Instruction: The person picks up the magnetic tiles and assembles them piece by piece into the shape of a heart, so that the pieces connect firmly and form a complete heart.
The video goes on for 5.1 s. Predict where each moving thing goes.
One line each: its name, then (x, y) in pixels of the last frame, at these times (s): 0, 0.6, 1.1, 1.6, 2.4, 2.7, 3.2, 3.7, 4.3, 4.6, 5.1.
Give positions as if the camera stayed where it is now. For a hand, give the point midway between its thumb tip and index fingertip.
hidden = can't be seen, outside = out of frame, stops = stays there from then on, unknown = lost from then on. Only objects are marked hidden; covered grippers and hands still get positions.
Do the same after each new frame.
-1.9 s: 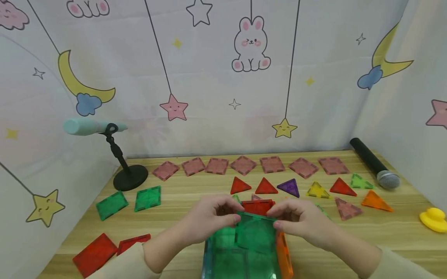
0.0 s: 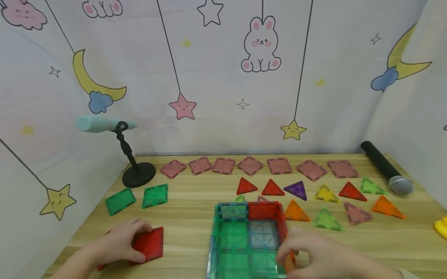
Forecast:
red square tile: (148, 244) (176, 235) (200, 216) (233, 251) (233, 274) stops
red square tile: (108, 246) (108, 246) (108, 246) (108, 246) (108, 246) (108, 246) (108, 246) (113, 243) (175, 222) (201, 210) (236, 220)
left hand: (150, 241) (180, 224) (199, 205) (229, 237) (221, 271) (222, 277) (199, 241) (120, 239) (175, 223) (201, 211) (229, 216)
right hand: (278, 263) (283, 254) (268, 231) (243, 232) (241, 270) (245, 273) (256, 255) (273, 239) (275, 232) (270, 227) (269, 225)

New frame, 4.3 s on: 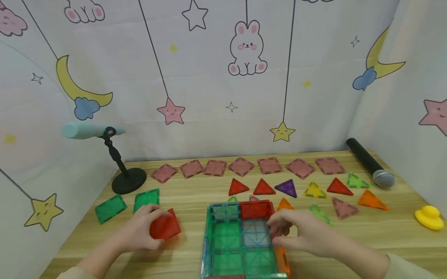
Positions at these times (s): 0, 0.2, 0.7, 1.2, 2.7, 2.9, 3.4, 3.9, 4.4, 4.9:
red square tile: (165, 226) (189, 211) (222, 217) stops
green square tile: (147, 199) (147, 199) (147, 199) hidden (240, 204) (242, 206) (258, 212) stops
green square tile: (110, 208) (110, 208) (110, 208) (110, 208) (110, 208) (110, 208) (110, 208) (121, 205) (164, 209) (179, 203)
left hand: (167, 227) (193, 214) (221, 217) unknown
right hand: (265, 230) (261, 225) (260, 223) (267, 220) (236, 199) (238, 203) (252, 210) stops

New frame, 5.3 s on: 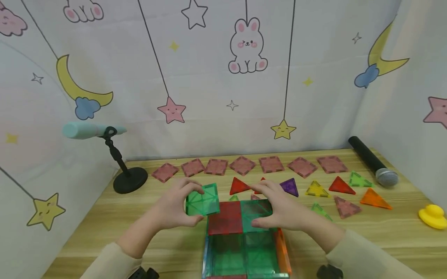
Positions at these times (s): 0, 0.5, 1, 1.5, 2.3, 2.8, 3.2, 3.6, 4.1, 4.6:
green square tile: (203, 201) (234, 217) (252, 237) (263, 252) stops
pink square tile: (165, 172) (165, 172) (165, 172) (165, 172) (165, 172) (165, 172) (166, 172) (171, 180) (172, 184) (192, 189)
left hand: (200, 204) (230, 221) (238, 239) (224, 220) (214, 207) (181, 183) (171, 177) (172, 186) (167, 185) (185, 189)
right hand: (245, 201) (235, 213) (250, 230) (261, 247) (268, 236) (270, 209) (271, 206) (273, 205) (274, 202) (271, 199)

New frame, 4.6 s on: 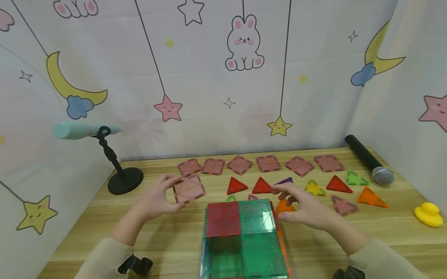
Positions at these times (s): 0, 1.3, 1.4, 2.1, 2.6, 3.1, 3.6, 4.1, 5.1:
magnetic tile box: (242, 241) (236, 240) (228, 239) (186, 234) (186, 235) (183, 233) (173, 231) (173, 230) (171, 198)
green square tile: hidden hidden hidden (198, 272) (197, 273) (188, 274) (160, 270) (167, 254) (179, 226)
red square tile: (223, 219) (219, 215) (211, 214) (169, 209) (169, 209) (168, 208) (169, 201) (169, 199) (163, 175)
green square tile: (257, 216) (250, 217) (243, 215) (200, 210) (199, 210) (197, 210) (194, 213) (193, 213) (188, 177)
green square tile: (263, 254) (256, 254) (248, 252) (197, 244) (196, 244) (189, 246) (169, 245) (172, 243) (179, 200)
pink square tile: (189, 189) (215, 256) (206, 254) (166, 251) (166, 252) (158, 249) (144, 228) (141, 219) (139, 201)
light green triangle tile: (231, 198) (231, 198) (231, 198) hidden hidden hidden hidden (222, 207) (226, 219)
left hand: (182, 190) (215, 255) (210, 253) (185, 246) (183, 247) (173, 244) (146, 231) (173, 237) (184, 198)
right hand: (269, 199) (260, 211) (253, 211) (214, 207) (219, 203) (216, 201) (214, 211) (224, 205) (230, 213)

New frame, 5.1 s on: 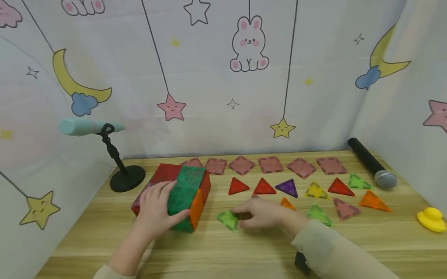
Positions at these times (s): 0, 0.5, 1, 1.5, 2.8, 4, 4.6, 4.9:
pink square tile: (142, 199) (152, 196) stops
light green triangle tile: (228, 219) (233, 222) (233, 222) (235, 223) (235, 229) hidden hidden hidden
pink triangle tile: (255, 197) (255, 209) (249, 221) (250, 224) (248, 234) (237, 234) stops
orange triangle tile: (287, 204) (286, 208) (285, 212) (270, 216) (263, 229) (238, 261) stops
red triangle tile: (263, 188) (263, 188) (263, 188) (263, 188) (263, 188) (263, 188) (245, 198) (246, 196)
left hand: (186, 197) (234, 222) (236, 220) (237, 220) (240, 228) (233, 210) stops
right hand: (232, 213) (255, 213) (266, 202) (259, 214) (251, 226) (237, 221) (244, 200) (245, 196)

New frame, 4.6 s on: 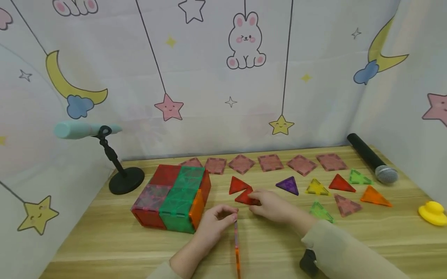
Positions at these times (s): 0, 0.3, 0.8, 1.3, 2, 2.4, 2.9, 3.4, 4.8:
red triangle tile: (245, 198) (246, 195) (269, 201) (279, 197) (268, 214) (264, 225) (265, 227) (267, 228) (271, 233)
red triangle tile: (237, 185) (238, 187) (254, 199) (265, 195) (256, 205) (254, 213) (255, 215) (257, 217) (267, 217)
purple triangle tile: (288, 185) (288, 185) (288, 185) (284, 185) hidden hidden hidden hidden (276, 258)
right hand: (244, 199) (246, 195) (271, 201) (280, 198) (262, 212) (257, 220) (257, 222) (260, 222) (260, 212)

